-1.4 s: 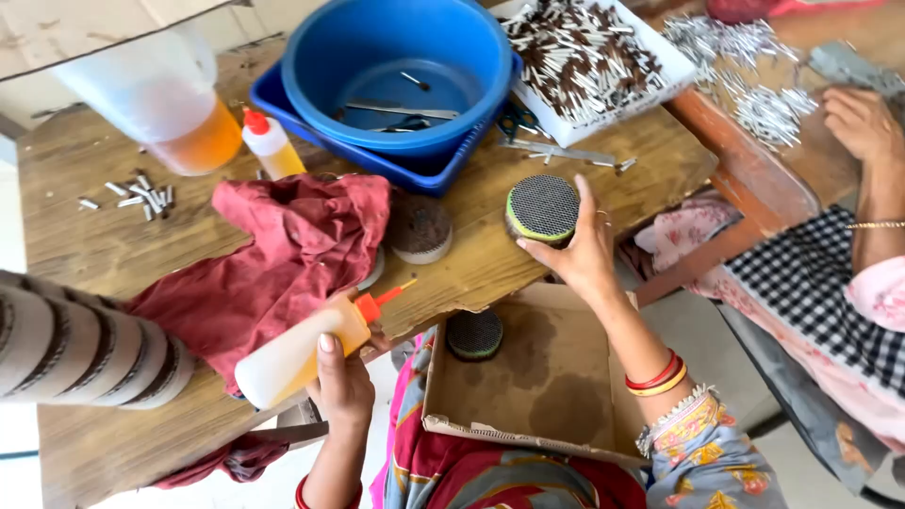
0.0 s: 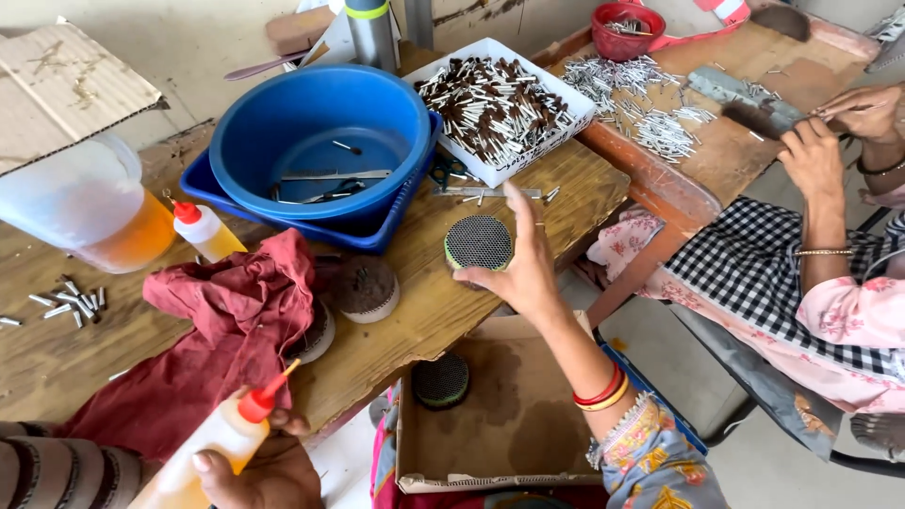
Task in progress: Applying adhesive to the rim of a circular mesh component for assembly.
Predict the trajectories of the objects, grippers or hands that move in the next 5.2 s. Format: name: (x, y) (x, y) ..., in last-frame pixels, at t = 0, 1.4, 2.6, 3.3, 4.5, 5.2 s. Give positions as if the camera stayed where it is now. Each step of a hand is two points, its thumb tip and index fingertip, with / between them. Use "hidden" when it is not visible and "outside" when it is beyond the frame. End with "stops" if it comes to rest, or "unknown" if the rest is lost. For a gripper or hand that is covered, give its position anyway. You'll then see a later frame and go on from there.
squeeze glue bottle with red nozzle: (205, 455) outside outside outside stops
round mesh-faced bundle with green band: (478, 246) (507, 451) (507, 447) (510, 444) stops
left hand: (194, 465)/(246, 408) (489, 506)/(463, 456) (506, 506)/(477, 458) outside/(479, 458) stops
right hand: (458, 272)/(504, 191) outside/(499, 425) outside/(496, 425) outside/(499, 422) stops

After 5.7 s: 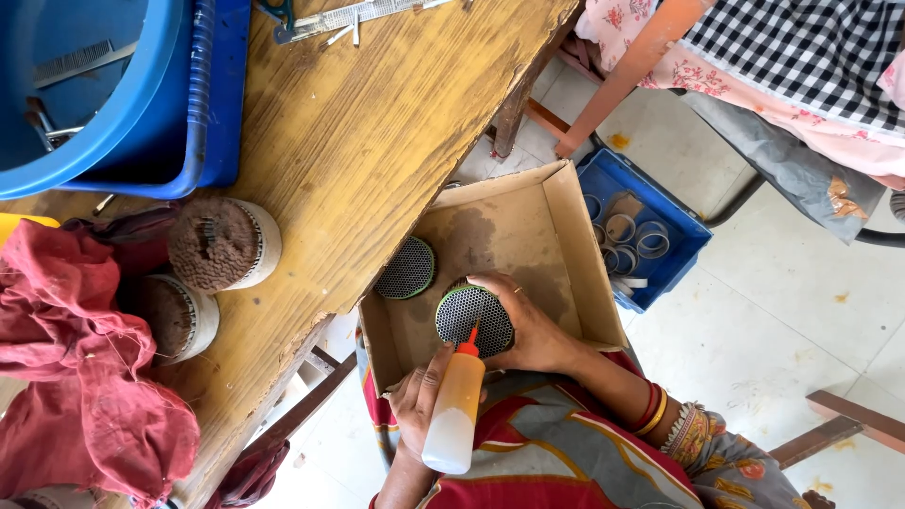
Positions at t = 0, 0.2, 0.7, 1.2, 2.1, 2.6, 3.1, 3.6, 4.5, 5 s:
right hand: (478, 368)/(472, 278) (478, 368)/(473, 277) (479, 369)/(474, 274) (478, 367)/(475, 274) (477, 364)/(479, 269) (477, 361)/(480, 266) stops

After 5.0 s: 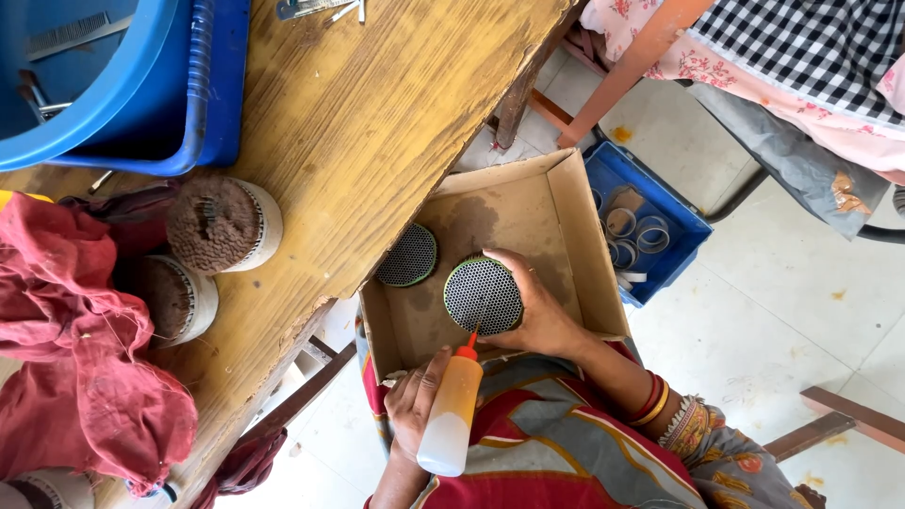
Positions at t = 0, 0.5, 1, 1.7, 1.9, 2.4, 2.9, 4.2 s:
squeeze glue bottle with red nozzle: (450, 411) (449, 415) (433, 388) (447, 388) stops
round mesh-faced bundle with green band: (484, 294) (483, 294) (475, 314) stops
left hand: (478, 387)/(442, 350) (480, 393)/(443, 353) (469, 364)/(431, 323) (481, 359)/(440, 320) stops
right hand: (481, 344)/(488, 252) (479, 342)/(488, 251) (479, 361)/(474, 265) (483, 364)/(473, 274) (481, 362)/(473, 272) stops

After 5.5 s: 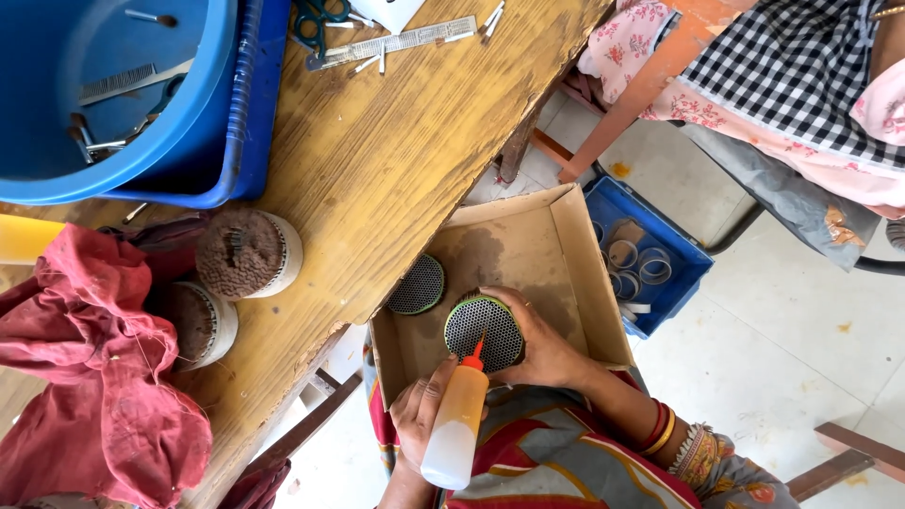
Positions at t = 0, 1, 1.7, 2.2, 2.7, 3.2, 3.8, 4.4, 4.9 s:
round mesh-faced bundle with green band: (484, 332) (485, 329) (486, 326) (488, 322) (490, 319) stops
left hand: (487, 397)/(449, 354) (488, 398)/(450, 357) (488, 399)/(452, 360) (489, 399)/(453, 360) (487, 401)/(450, 360) (487, 403)/(450, 364) (486, 402)/(451, 364) (484, 403)/(447, 362) (485, 407)/(451, 373)
right hand: (488, 381)/(486, 288) (486, 380)/(487, 286) (485, 376)/(489, 282) (485, 374)/(489, 278) (485, 369)/(491, 275) (485, 369)/(492, 275) (486, 367)/(495, 272) stops

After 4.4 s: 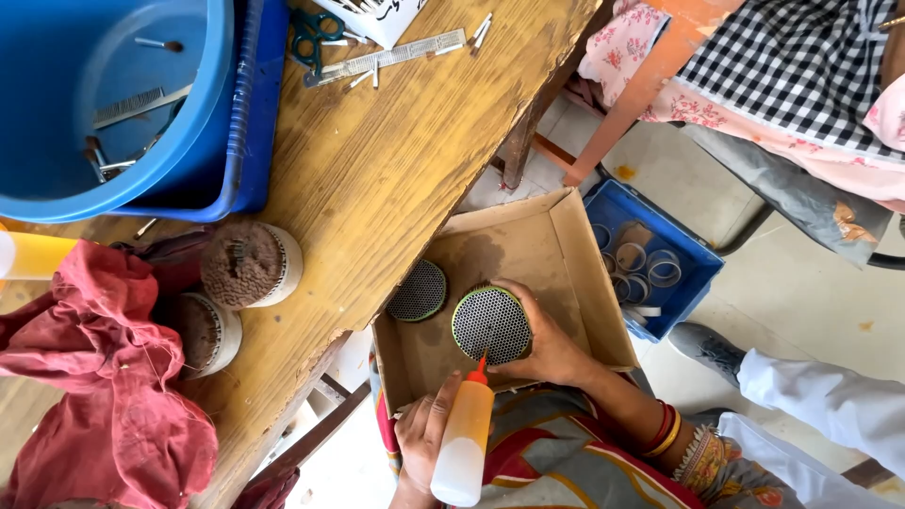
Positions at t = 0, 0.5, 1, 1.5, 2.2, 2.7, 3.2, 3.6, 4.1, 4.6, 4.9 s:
squeeze glue bottle with red nozzle: (464, 440) (462, 441) (462, 444) (462, 442) (459, 447) (460, 449) (465, 450) (391, 396) (410, 360) stops
round mesh-faced bundle with green band: (492, 324) (493, 322) (495, 324) (496, 320) (496, 320) (495, 319) (496, 317) (501, 319) (531, 299) (527, 302) (522, 310)
left hand: (488, 411)/(451, 371) (489, 416)/(455, 382) (490, 416)/(454, 377) (491, 419)/(454, 377) (488, 420)/(452, 382) (481, 420)/(447, 381) (467, 422)/(449, 384) (416, 395)/(417, 360) (418, 355)/(443, 324) (418, 354)/(439, 322) (418, 362)/(436, 324)
right hand: (491, 373)/(497, 280) (494, 371)/(498, 279) (494, 372)/(500, 280) (494, 368)/(501, 278) (492, 368)/(501, 277) (492, 369)/(501, 276) (491, 367)/(501, 275) (497, 367)/(509, 276) (523, 348)/(542, 260) (521, 351)/(534, 261) (516, 360)/(529, 266)

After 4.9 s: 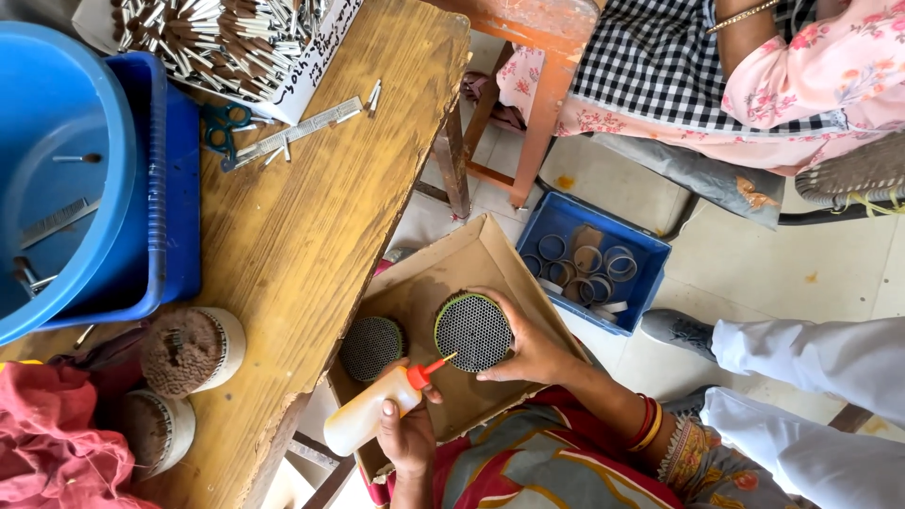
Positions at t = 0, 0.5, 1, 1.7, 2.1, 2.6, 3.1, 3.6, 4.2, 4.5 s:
squeeze glue bottle with red nozzle: (375, 409) (417, 409) (436, 413) (443, 414) (442, 418) (442, 416) (445, 419) (446, 418) (449, 427) (449, 427)
round mesh-faced bundle with green band: (474, 331) (468, 348) stops
left hand: (384, 403)/(400, 361) (451, 382)/(418, 349) (462, 382)/(427, 350) (469, 385)/(429, 353) (467, 388)/(428, 355) (468, 385)/(426, 352) (470, 388)/(428, 356) (472, 390)/(430, 357) stops
right hand: (478, 381)/(472, 288) (477, 392)/(457, 310) (474, 397)/(453, 315) (472, 396)/(455, 311) stops

